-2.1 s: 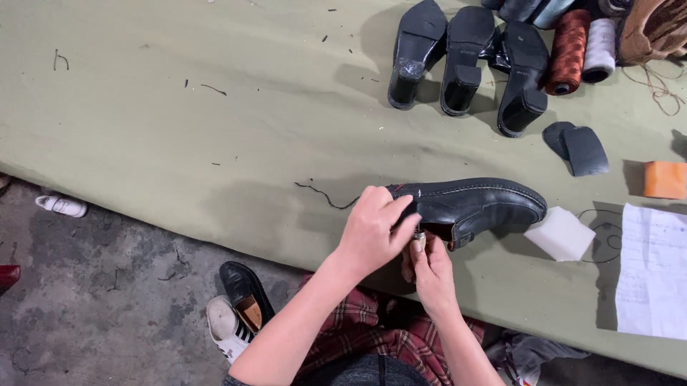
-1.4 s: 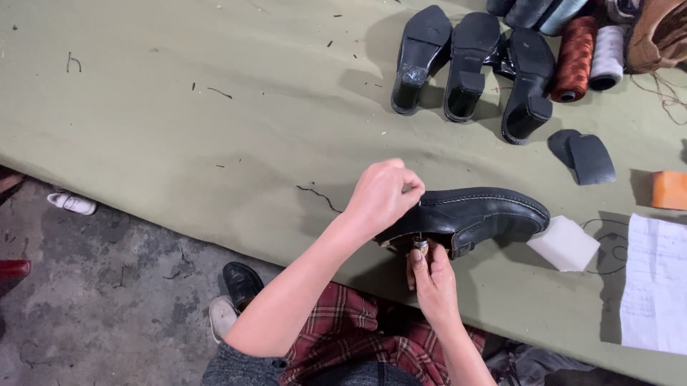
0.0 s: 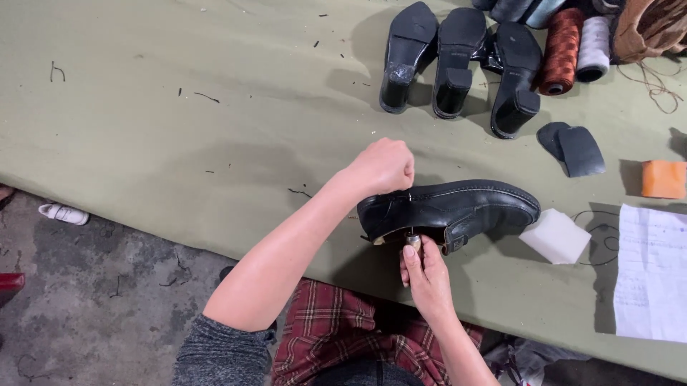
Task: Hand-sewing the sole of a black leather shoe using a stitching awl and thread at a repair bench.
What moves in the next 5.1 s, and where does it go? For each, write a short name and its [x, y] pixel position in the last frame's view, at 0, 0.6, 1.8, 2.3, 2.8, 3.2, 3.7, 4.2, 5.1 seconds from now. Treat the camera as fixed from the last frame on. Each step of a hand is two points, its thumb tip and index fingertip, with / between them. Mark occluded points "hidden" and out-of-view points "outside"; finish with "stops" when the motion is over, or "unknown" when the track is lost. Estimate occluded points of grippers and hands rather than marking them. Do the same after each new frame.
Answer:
long black sewing thread: [307, 194] [317, 199] [321, 201] [321, 201] [326, 180] [404, 173] [382, 189] [297, 211] [256, 222]
left hand: [388, 178]/[392, 173] [389, 196]/[379, 211] [398, 209]/[399, 216] [394, 208]/[390, 209] [403, 210]/[396, 216] [406, 191]/[396, 196] [360, 204]/[359, 197] [237, 215]/[240, 198] [343, 219]/[351, 197]
right hand: [408, 247]/[405, 246] [409, 243]/[404, 246] [413, 245]/[412, 243] [409, 241]/[421, 238] stops

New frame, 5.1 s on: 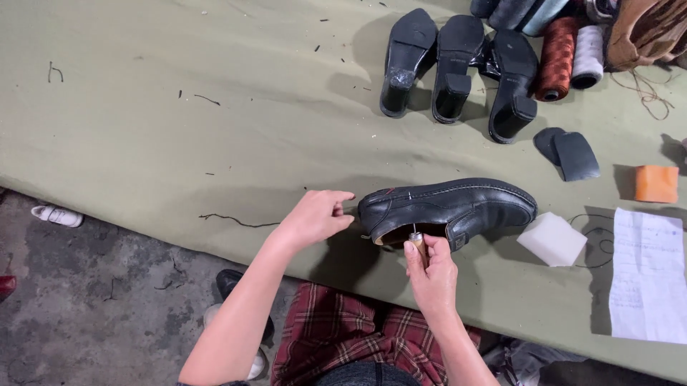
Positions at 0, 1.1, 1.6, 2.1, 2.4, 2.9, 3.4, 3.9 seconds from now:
long black sewing thread: [258, 225] [283, 217] [283, 219] [285, 218] stops
left hand: [345, 222]/[352, 201] [391, 202]/[389, 185] [378, 204]/[384, 212] [386, 193]/[389, 182] [406, 229]/[391, 214] [392, 207]/[401, 206] [394, 201]/[396, 213] [388, 203]/[395, 207]
right hand: [410, 245]/[417, 241] [409, 244]/[417, 243] [408, 243]/[417, 242] [408, 242]/[418, 238] [409, 242]/[414, 236] [418, 237]/[412, 259] [414, 248]/[422, 243] [414, 246]/[425, 242]

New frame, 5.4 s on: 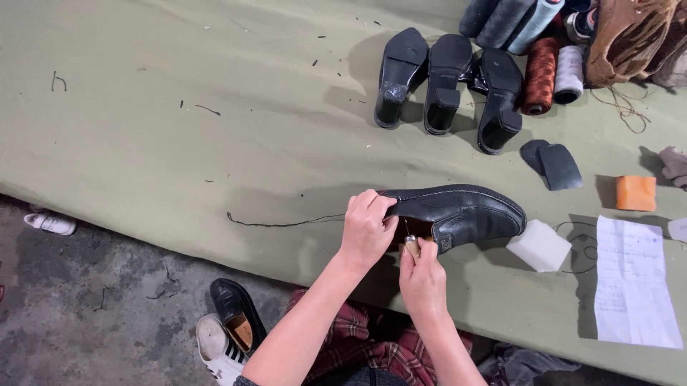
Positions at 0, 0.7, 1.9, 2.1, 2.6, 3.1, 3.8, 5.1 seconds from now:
black leather loafer: [440, 214] [439, 216] [438, 214] [437, 214] [438, 216] [437, 216] [437, 199] [426, 189]
wooden-handled stitching awl: [411, 243] [409, 244] [410, 244] [413, 243] [408, 245] [411, 246] [413, 226] [417, 207]
left hand: [378, 214]/[391, 206] [382, 213]/[392, 206] [382, 212]/[391, 203] [381, 210]/[393, 202] [383, 213]/[393, 202] [381, 210]/[395, 199] [384, 183]/[389, 179] [372, 181]/[382, 170]
right hand: [406, 252]/[417, 247] [407, 245]/[407, 259] [404, 249]/[412, 247] [407, 252]/[420, 243] [408, 244]/[411, 259] [405, 251]/[408, 252] [409, 234]/[421, 222] [420, 216]/[426, 205]

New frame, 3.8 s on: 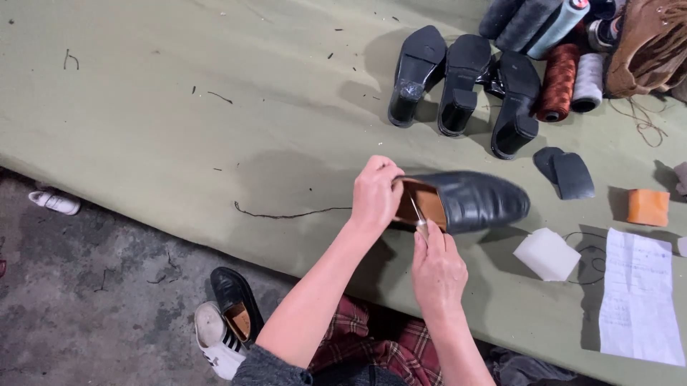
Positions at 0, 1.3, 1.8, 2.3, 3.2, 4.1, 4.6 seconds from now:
black leather loafer: [449, 202] [437, 191] [437, 190] [437, 191] [435, 191] [451, 221] [451, 232]
wooden-handled stitching awl: [423, 227] [429, 208] [429, 204] [432, 208] [427, 214] [502, 251] [460, 263]
left hand: [396, 181]/[401, 178] [383, 179]/[394, 169] [382, 182]/[393, 170] [382, 180]/[393, 169] [374, 184]/[392, 171] [422, 213]/[428, 213] [415, 245]/[420, 242]
right hand: [418, 235]/[430, 224] [431, 217]/[438, 207] [430, 211]/[435, 204] [435, 219]/[440, 208] [436, 226]/[440, 213] [466, 256]/[478, 259] [447, 255]/[455, 267]

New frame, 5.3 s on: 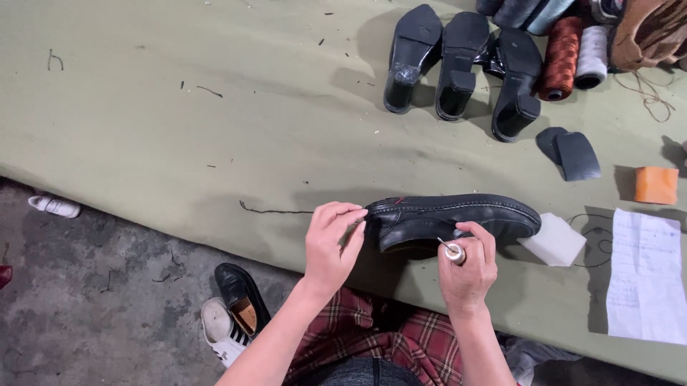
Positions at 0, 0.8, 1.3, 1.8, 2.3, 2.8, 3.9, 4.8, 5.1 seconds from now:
black leather loafer: [451, 220] [454, 221] [452, 224] [454, 208] [454, 189] [455, 185] [457, 197] [458, 179] [458, 179]
wooden-handled stitching awl: [455, 253] [450, 258] [450, 266] [453, 245] [452, 241] [442, 217] [441, 229] [445, 147] [445, 148]
long black sewing thread: [294, 211] [301, 212] [295, 220] [305, 214] [305, 214] [305, 214] [298, 209] [303, 202] [304, 200]
left hand: [360, 221]/[365, 213] [391, 228]/[386, 231] [387, 235]/[391, 231] [378, 211]/[399, 191] [400, 200]/[398, 173] [386, 189]/[401, 180] [390, 179]/[395, 183] [391, 142]/[393, 141] [391, 140]/[393, 139]
right hand: [460, 241]/[454, 251] [459, 244]/[452, 258] [459, 248]/[451, 263] [460, 227]/[456, 240] [458, 216]/[455, 235] [455, 198]/[456, 196] [450, 207]/[446, 216] [449, 168]/[452, 159] [449, 168]/[452, 160]

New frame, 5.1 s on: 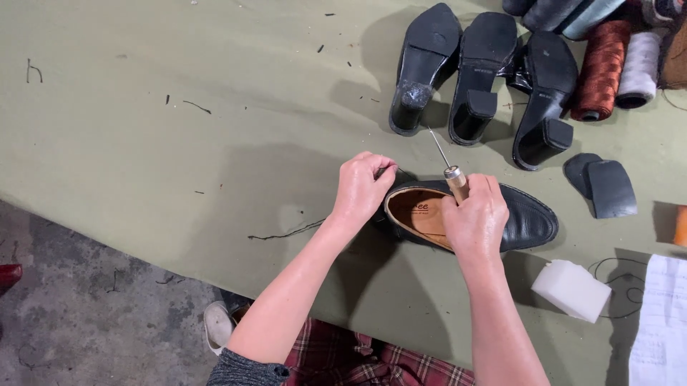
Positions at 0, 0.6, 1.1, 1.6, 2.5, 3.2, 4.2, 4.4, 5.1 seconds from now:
black leather loafer: [468, 216] [465, 215] [464, 216] [464, 217] [469, 251] [467, 249] [463, 253] [460, 257] [463, 262]
wooden-handled stitching awl: [455, 179] [451, 176] [451, 177] [452, 180] [457, 278] [457, 278] [460, 289] [454, 300] [418, 339]
long black sewing thread: [297, 229] [295, 232] [294, 229] [288, 231] [323, 217] stops
left hand: [392, 171]/[395, 170] [387, 165]/[389, 162] [378, 159]/[379, 158] [367, 167]/[367, 165] [403, 234]/[415, 235] [412, 259]/[412, 231] [396, 249]/[405, 237] [392, 250]/[404, 237] [395, 254]/[408, 245]
right hand: [458, 202]/[462, 193] [454, 199]/[460, 189] [455, 200]/[460, 189] [454, 202]/[462, 193] [466, 269]/[459, 272] [462, 267]/[457, 272] [461, 273]/[458, 282] [444, 278]/[449, 291] [399, 339]/[413, 335]

